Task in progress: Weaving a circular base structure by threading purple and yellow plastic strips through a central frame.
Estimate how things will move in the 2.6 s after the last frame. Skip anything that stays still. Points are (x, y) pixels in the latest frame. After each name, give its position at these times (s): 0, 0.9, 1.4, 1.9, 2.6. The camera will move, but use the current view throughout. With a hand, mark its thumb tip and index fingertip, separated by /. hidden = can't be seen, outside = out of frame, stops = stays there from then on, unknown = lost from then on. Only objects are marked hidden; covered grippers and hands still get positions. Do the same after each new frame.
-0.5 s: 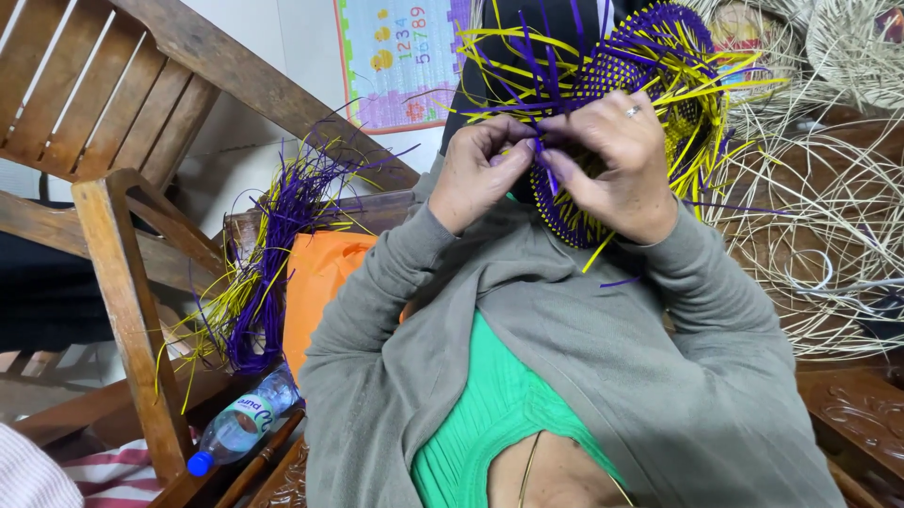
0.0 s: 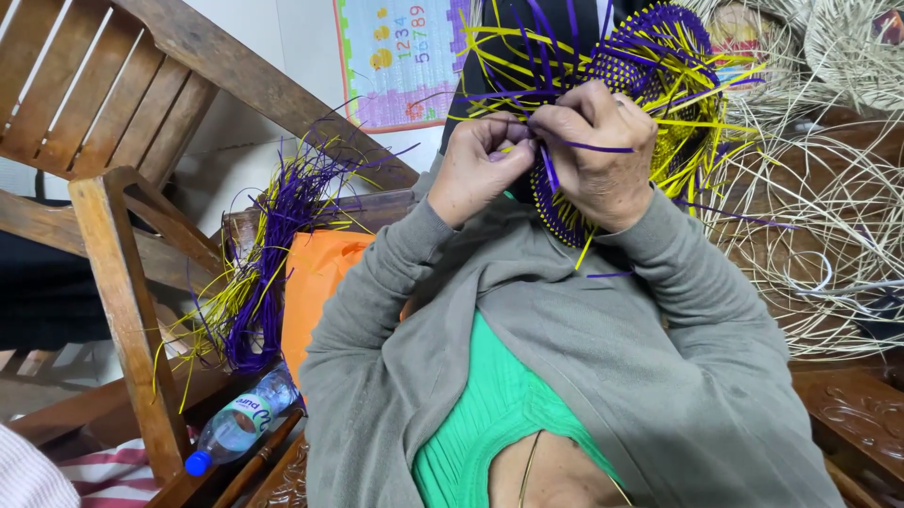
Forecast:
left hand: (528, 144)/(529, 156) (533, 133)/(536, 137) (526, 146)/(544, 142) (539, 143)/(545, 141) (532, 138)/(536, 146)
right hand: (541, 118)/(534, 115) (557, 158)/(543, 145) (561, 151)/(554, 144) (580, 155)/(567, 139) (533, 154)/(542, 137)

